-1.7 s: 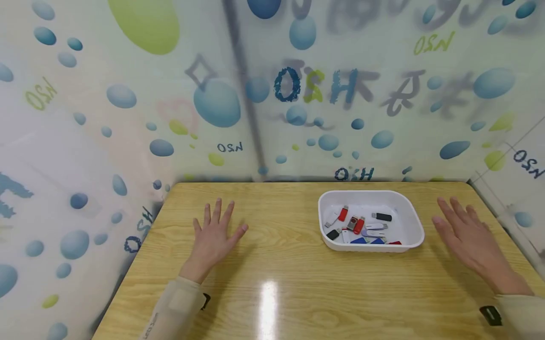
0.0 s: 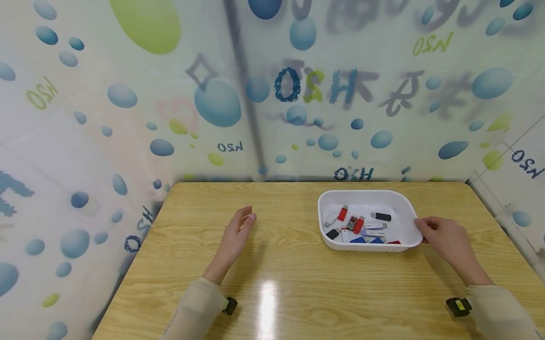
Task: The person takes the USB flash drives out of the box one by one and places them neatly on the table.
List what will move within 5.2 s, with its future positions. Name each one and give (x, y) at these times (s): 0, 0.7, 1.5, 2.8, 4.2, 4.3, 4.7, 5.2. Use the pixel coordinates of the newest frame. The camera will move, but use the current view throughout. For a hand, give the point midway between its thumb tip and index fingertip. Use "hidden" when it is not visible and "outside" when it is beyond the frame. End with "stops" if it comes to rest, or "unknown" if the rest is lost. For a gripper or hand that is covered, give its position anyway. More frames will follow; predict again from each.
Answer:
white plastic box: (370, 220) (357, 221) (348, 225) stops
white and purple USB drive: (372, 233) (372, 233) (372, 233) (372, 233) (372, 233) (341, 231) (341, 231) (346, 222)
left hand: (248, 211) (260, 215) (292, 222) stops
right hand: (413, 224) (399, 227) (390, 230) (372, 217) (344, 239) (344, 239) (343, 239) (346, 230)

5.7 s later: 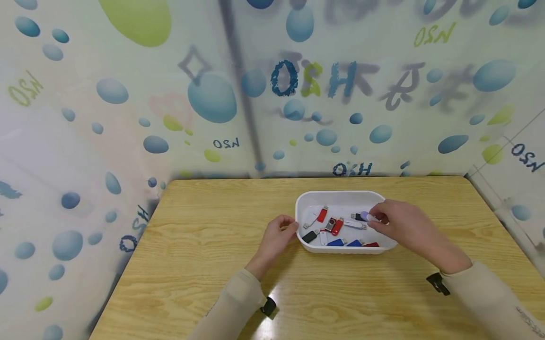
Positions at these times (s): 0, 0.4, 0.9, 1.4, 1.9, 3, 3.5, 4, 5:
white and purple USB drive: (370, 217) (397, 224) (418, 238) (411, 259) (411, 260) (412, 265) stops
right hand: (365, 223) (393, 232) (413, 246) (409, 264) (408, 266) (387, 215) (366, 215) (356, 219) (344, 226)

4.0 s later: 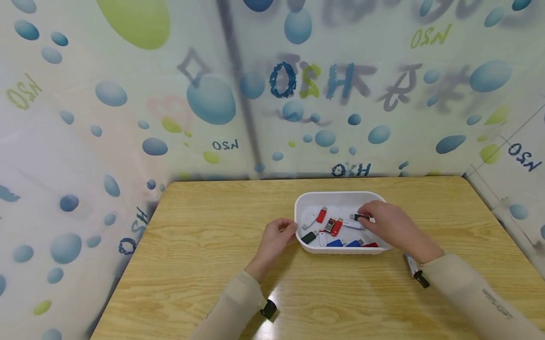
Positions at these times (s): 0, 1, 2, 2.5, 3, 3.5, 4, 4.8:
white USB drive with purple stripe: (353, 225) (347, 224) (347, 225) (347, 225) (357, 216) (382, 213) (409, 217) (431, 244)
right hand: (355, 220) (343, 226) (346, 226) (346, 225) (353, 219) (378, 219) (403, 222) (426, 249)

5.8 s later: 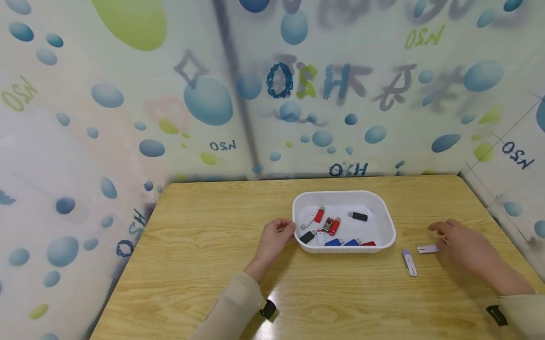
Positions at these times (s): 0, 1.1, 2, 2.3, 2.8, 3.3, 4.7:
right hand: (429, 239) (428, 253) (424, 260) (420, 263) (420, 261) (406, 259) (405, 263)

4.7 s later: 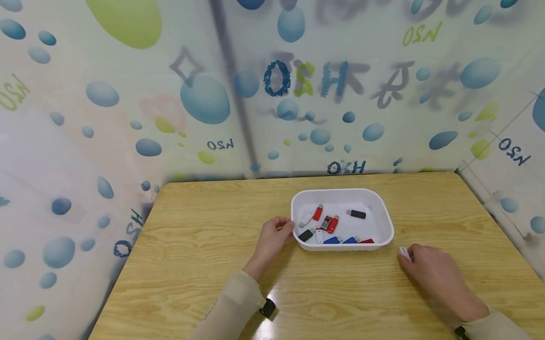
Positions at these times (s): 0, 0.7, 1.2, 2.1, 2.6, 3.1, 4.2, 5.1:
black USB drive: (357, 213) (357, 213) (357, 213) (354, 213) (353, 212) (352, 213) (368, 210) (412, 216)
right hand: (403, 260) (405, 239) (369, 214) (350, 214) (349, 216) (350, 216) (363, 215) (404, 221)

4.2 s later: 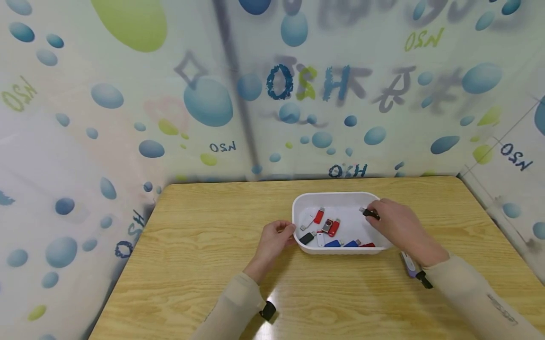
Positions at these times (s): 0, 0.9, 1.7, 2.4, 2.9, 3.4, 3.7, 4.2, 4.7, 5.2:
black USB drive: (370, 213) (413, 220) (440, 252) (437, 260) (435, 260) (435, 261) (434, 259) (438, 265) stops
right hand: (364, 218) (406, 225) (438, 256) (434, 263) (432, 263) (433, 263) (436, 260) (426, 241) (371, 224) (338, 220)

